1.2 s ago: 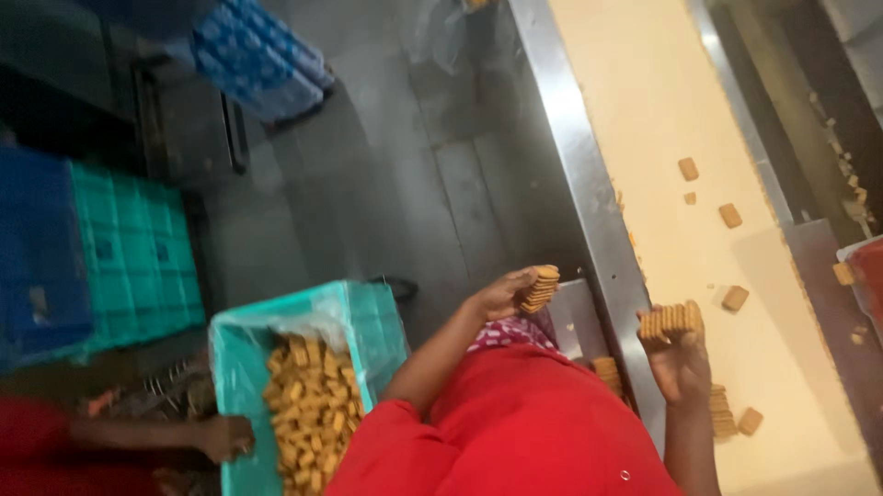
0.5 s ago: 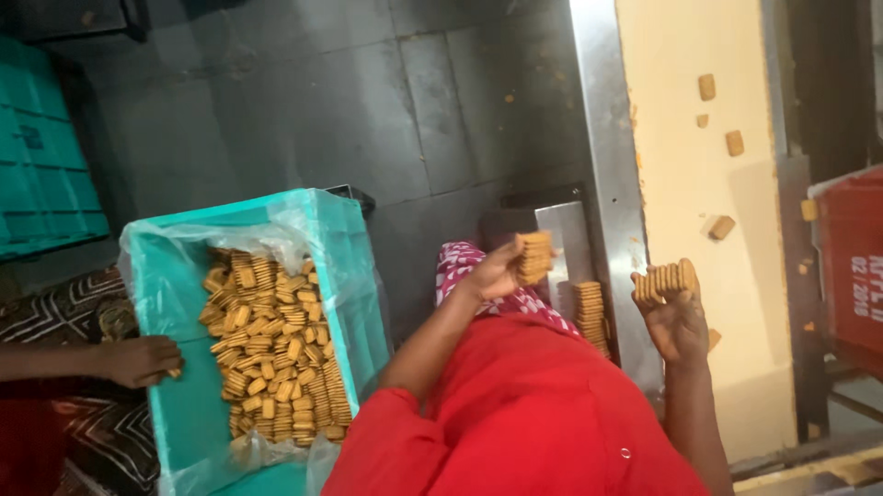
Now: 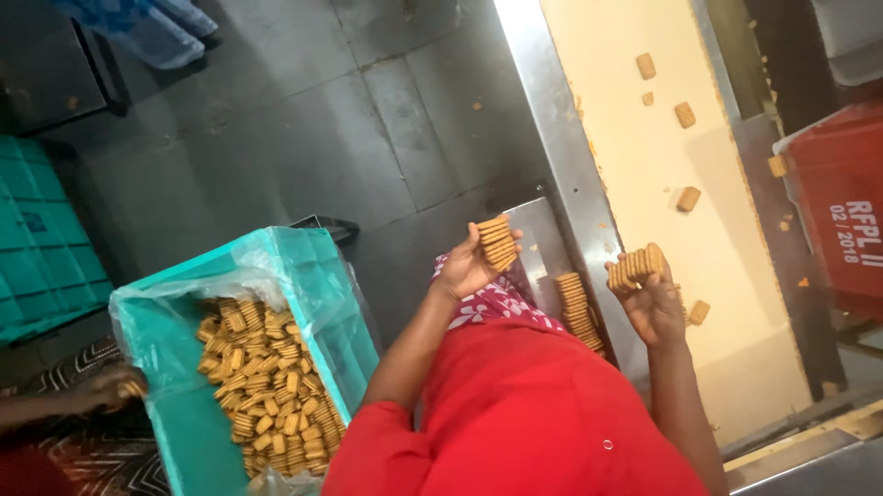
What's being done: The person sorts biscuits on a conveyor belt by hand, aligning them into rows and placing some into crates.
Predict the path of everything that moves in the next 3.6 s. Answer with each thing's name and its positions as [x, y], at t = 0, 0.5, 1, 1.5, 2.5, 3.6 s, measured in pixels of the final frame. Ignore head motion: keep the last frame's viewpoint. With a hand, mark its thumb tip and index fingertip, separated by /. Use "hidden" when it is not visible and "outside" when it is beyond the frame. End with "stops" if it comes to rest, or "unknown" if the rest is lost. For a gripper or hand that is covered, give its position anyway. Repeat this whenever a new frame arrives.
stack of biscuits: [498, 242] [511, 240] hidden hidden [628, 211] [628, 211]
stack of biscuits: [635, 266] [636, 228] [652, 234] stops
single rectangular biscuit: [688, 198] [688, 198] [691, 200] [659, 252] hidden hidden
left hand: [470, 223]/[506, 217] [510, 234]/[519, 222] [612, 223]/[627, 197] [618, 223]/[637, 210] [557, 270]/[572, 234] [537, 244]/[540, 222]
right hand: [656, 276]/[645, 250] [622, 239]/[638, 217] [679, 219]/[702, 192] [667, 259]/[674, 241] [662, 298]/[692, 279] [687, 310]/[703, 306]

